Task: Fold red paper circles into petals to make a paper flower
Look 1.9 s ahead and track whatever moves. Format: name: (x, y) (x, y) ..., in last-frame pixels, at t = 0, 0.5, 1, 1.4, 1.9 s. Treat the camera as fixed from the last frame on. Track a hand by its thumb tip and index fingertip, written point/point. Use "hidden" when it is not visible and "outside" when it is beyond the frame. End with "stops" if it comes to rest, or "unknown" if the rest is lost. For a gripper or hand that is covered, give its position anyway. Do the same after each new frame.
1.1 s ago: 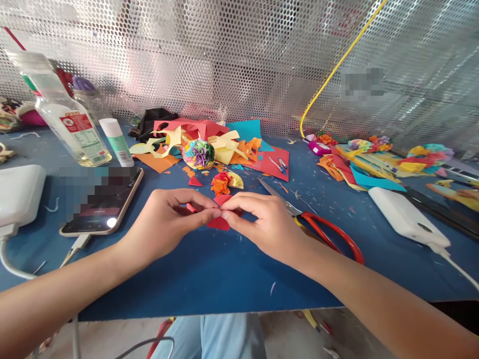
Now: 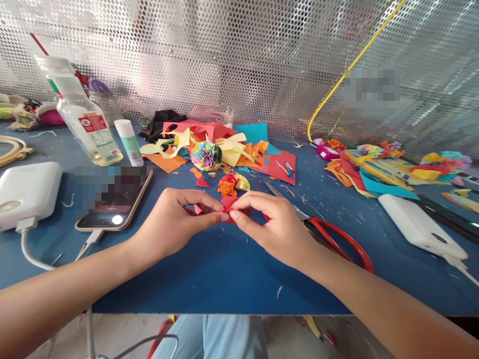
left hand: (228, 214)/(225, 215) (228, 222)/(220, 222) (227, 212)/(223, 201) (228, 214)/(228, 206) (224, 215)/(221, 222)

